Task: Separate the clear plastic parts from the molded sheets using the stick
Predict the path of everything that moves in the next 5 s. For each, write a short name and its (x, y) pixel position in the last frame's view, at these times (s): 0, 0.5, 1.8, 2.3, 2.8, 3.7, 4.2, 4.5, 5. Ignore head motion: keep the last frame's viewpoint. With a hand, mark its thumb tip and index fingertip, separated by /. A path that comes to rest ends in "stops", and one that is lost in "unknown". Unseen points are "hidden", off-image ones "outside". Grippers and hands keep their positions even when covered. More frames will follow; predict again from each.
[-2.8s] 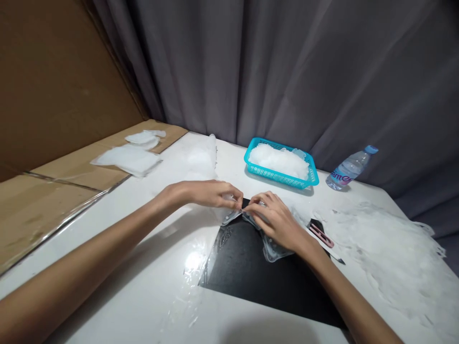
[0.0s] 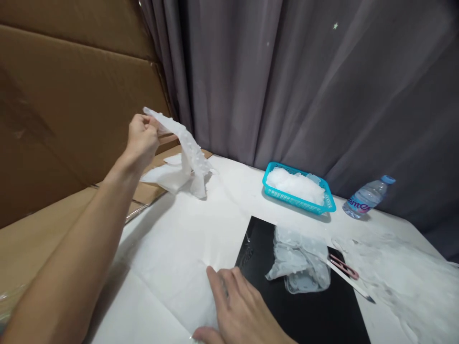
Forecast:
molded sheet of clear plastic parts: (300, 261) (300, 261) (300, 261) (300, 261) (298, 255) (308, 267) (309, 269) (310, 271) (312, 273)
translucent white molded sheet: (184, 153) (167, 178) (164, 167) stops
thin translucent plastic film: (176, 277) (175, 275) (210, 204) hidden hidden (185, 196) stops
left hand: (155, 120)/(158, 118) (157, 147)/(151, 142) (220, 155)/(215, 175) unknown
right hand: (188, 339)/(206, 272) (228, 289)/(218, 270) (190, 171)/(193, 171) (208, 208)/(210, 205) (269, 271)/(276, 240) (331, 249)/(314, 262) unknown

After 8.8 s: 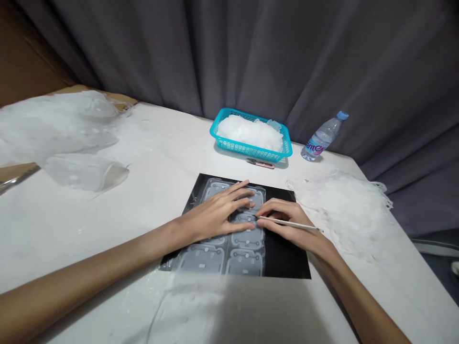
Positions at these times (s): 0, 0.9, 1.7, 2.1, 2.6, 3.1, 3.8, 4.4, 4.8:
flat white stick: (288, 224) (280, 230) (278, 243) (285, 200) (292, 223) (254, 189) (251, 190) (258, 184) (266, 198)
clear square plastic part: (255, 199) (255, 199) (255, 199) (257, 185) (242, 204) (238, 204) (241, 216) (240, 217) (247, 218)
left hand: (252, 228)/(254, 208) (253, 229)/(252, 204) (254, 230)/(253, 203) (254, 228)/(247, 176) (247, 186)/(240, 193) (246, 194)/(243, 202) (242, 202)/(240, 211) (243, 213)/(241, 212) (243, 216)/(241, 214)
right hand: (259, 220)/(257, 220) (257, 219)/(253, 223) (257, 222)/(250, 221) (269, 182)/(262, 184) (257, 211)/(247, 205) (241, 186)/(245, 195) (237, 194)/(242, 195) (244, 188)/(247, 194) (249, 212)/(252, 214)

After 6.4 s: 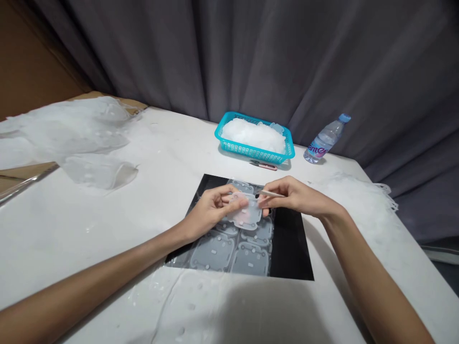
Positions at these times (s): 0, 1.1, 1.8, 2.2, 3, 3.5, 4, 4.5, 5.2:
small pink thread snips: (265, 165) (265, 165) (265, 165) (265, 165) (272, 203) (268, 208) (262, 210) stops
flat white stick: (274, 194) (268, 200) (268, 206) stops
clear square plastic part: (245, 211) (240, 204) (234, 206) (238, 204) (234, 215) (236, 209) stops
left hand: (249, 202)/(243, 205) (246, 196)/(240, 200) (247, 203)/(240, 201) (242, 189)/(247, 200) (250, 212)/(248, 212) (250, 215)/(251, 215) stops
right hand: (257, 207)/(259, 213) (256, 211)/(257, 222) (266, 185)/(264, 189) (270, 178)/(267, 172) (276, 209)/(266, 205) (270, 212)/(261, 207) (267, 216)/(256, 208) stops

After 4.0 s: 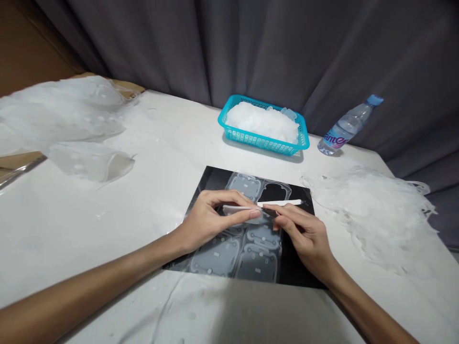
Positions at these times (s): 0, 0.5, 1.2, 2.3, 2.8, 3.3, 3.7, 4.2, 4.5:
right hand: (277, 217)/(264, 206) (275, 218)/(263, 205) (276, 216)/(263, 209) (275, 217)/(262, 205) (275, 217)/(263, 215) (279, 217)/(266, 205) (278, 221)/(265, 207) stops

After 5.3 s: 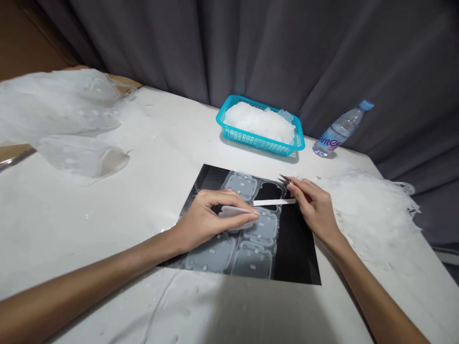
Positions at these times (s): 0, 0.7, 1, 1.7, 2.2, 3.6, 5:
small pink thread snips: (290, 183) (297, 178) (285, 196) (273, 216) (272, 216) (272, 213) (286, 169)
left hand: (256, 218)/(257, 218) (259, 216)/(257, 214) (255, 214)/(256, 211) (251, 223)/(260, 218) (252, 225)/(258, 221) (255, 221)/(260, 217) (257, 211)/(258, 206)
right hand: (290, 187)/(284, 181) (294, 180)/(293, 177) (285, 202)/(278, 190) (278, 220)/(267, 209) (277, 222)/(267, 208) (280, 217)/(266, 209) (282, 167)/(281, 164)

